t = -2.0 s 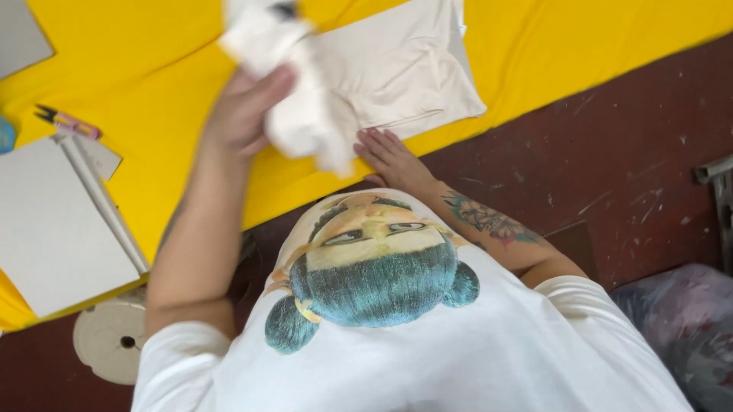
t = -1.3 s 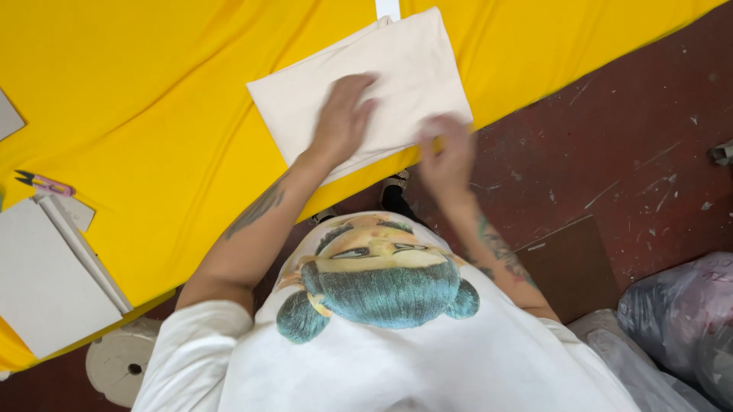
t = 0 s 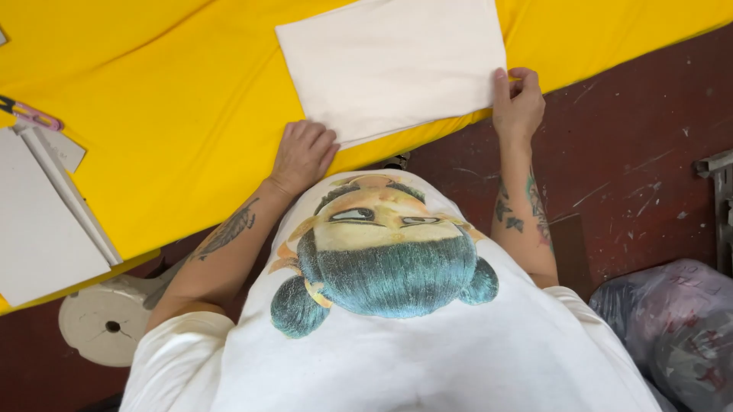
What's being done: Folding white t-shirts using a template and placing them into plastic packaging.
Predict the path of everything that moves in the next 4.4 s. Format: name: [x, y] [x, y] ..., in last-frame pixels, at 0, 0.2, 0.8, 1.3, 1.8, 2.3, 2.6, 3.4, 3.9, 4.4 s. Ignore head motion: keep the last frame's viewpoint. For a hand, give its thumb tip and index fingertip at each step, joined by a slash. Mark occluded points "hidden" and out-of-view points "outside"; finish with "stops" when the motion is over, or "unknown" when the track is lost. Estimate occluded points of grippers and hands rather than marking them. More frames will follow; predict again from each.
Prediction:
cream white t-shirt: [392, 69] [395, 68] [394, 69] [389, 61] [392, 64] [397, 72] [393, 77] [335, 75] [330, 66] [330, 65]
left hand: [340, 144]/[332, 137] [337, 146]/[333, 142] [341, 154]/[349, 146] [355, 138]/[359, 125] [379, 135]/[381, 95] [318, 96]/[280, 60] [335, 88]/[326, 69] [239, 127]/[266, 119] [256, 105]/[249, 111] [399, 62]/[408, 13]
right hand: [499, 73]/[515, 74] [509, 57]/[513, 70] [521, 41]/[519, 54] [488, 12]/[499, 19] [438, 16]/outside [423, 72]/[447, 36] [431, 72]/[454, 45] [471, 61]/[478, 57] [435, 27]/[444, 43] [420, 47]/[431, 39]

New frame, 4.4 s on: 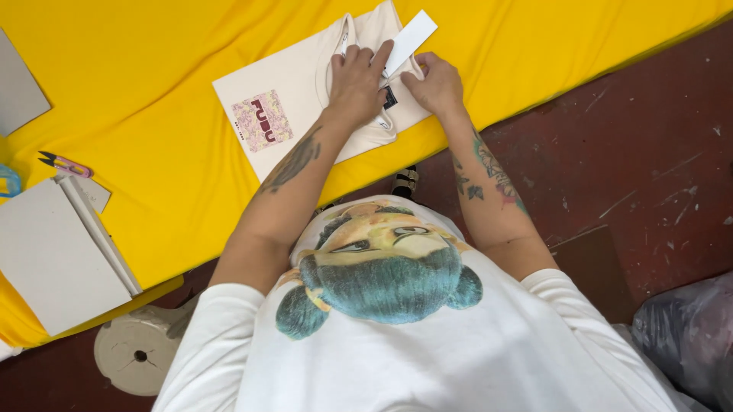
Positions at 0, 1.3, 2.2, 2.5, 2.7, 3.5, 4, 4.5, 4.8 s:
cream white t-shirt: [321, 97] [305, 105] [292, 102] [288, 102] [289, 104] [296, 104] [301, 106] [343, 116] [350, 112]
left hand: [383, 88]/[385, 44] [330, 58]/[322, 71] [357, 136]/[369, 125] [357, 132]/[365, 131] [333, 118]/[350, 112] [348, 30]/[357, 18] [265, 76]/[255, 69] [302, 153]/[308, 154] [272, 79]/[269, 70]
right hand: [402, 72]/[413, 64] [355, 84]/[341, 56] [362, 112]/[348, 78] [352, 126]/[347, 91] [340, 115]/[322, 71] [334, 84]/[328, 59] [370, 118]/[381, 114] [343, 2]/outside [312, 169]/[309, 134]

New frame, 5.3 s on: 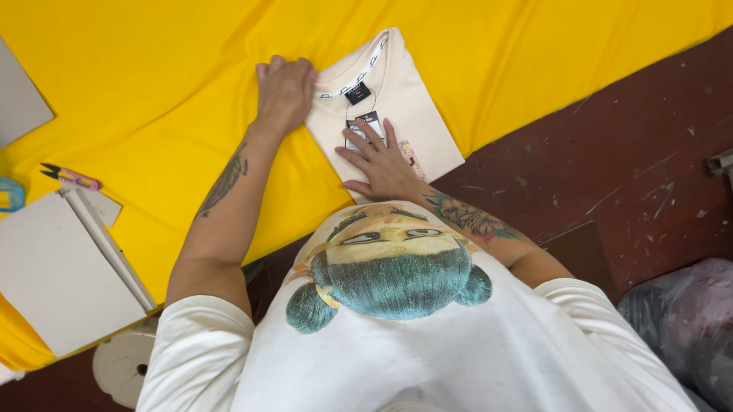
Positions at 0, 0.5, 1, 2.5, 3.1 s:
left hand: [317, 72]/[313, 81] [365, 60]/[361, 68] [397, 19]/[383, 33] [336, 11]/[331, 15] [300, 87]/[299, 80]
right hand: [340, 184]/[334, 146] [353, 181]/[354, 146] [381, 151]/[408, 102] [401, 9]/[412, 34] [422, 147]/[417, 132]

